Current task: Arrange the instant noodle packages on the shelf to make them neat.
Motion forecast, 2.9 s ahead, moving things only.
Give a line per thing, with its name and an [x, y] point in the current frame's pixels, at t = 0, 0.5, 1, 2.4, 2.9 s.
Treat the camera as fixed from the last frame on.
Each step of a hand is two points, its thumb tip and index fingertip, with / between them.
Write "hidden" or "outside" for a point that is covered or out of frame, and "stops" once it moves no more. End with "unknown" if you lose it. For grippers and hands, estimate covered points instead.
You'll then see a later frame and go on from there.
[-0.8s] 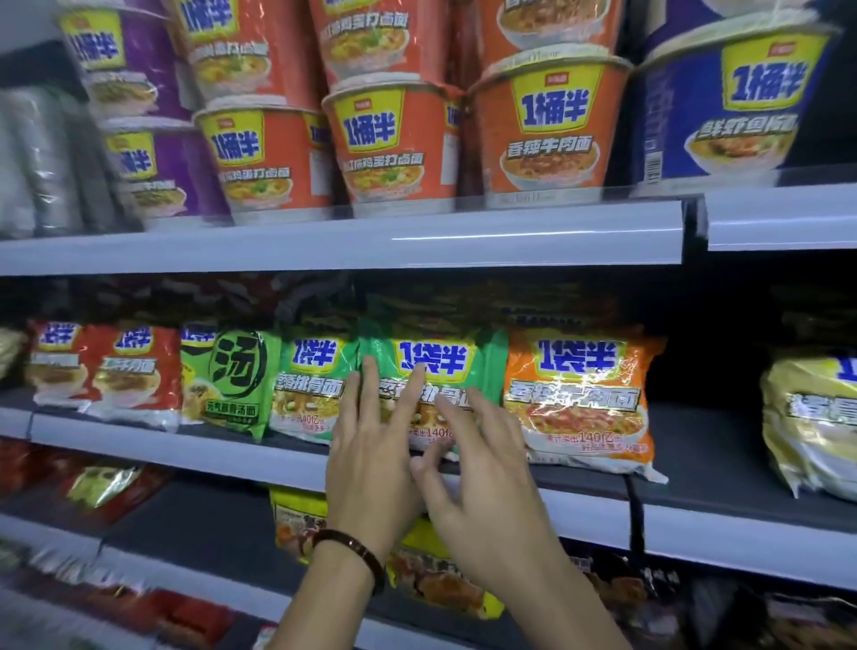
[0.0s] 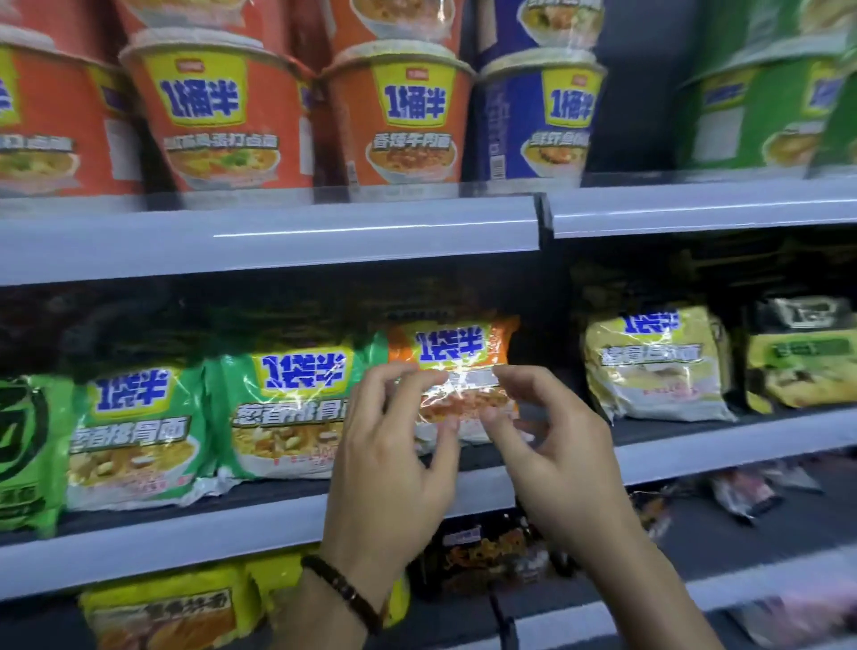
pale yellow noodle packet: [656, 365] [656, 365] [688, 356] [702, 364] [702, 364]
left hand: [453, 420]/[442, 378] [663, 401]/[616, 324] [686, 396]/[656, 310] [789, 406]/[796, 347] [794, 398]/[793, 346]
right hand: [487, 407]/[487, 372] [713, 396]/[725, 360] [727, 396]/[721, 352] [819, 381]/outside [823, 385]/outside

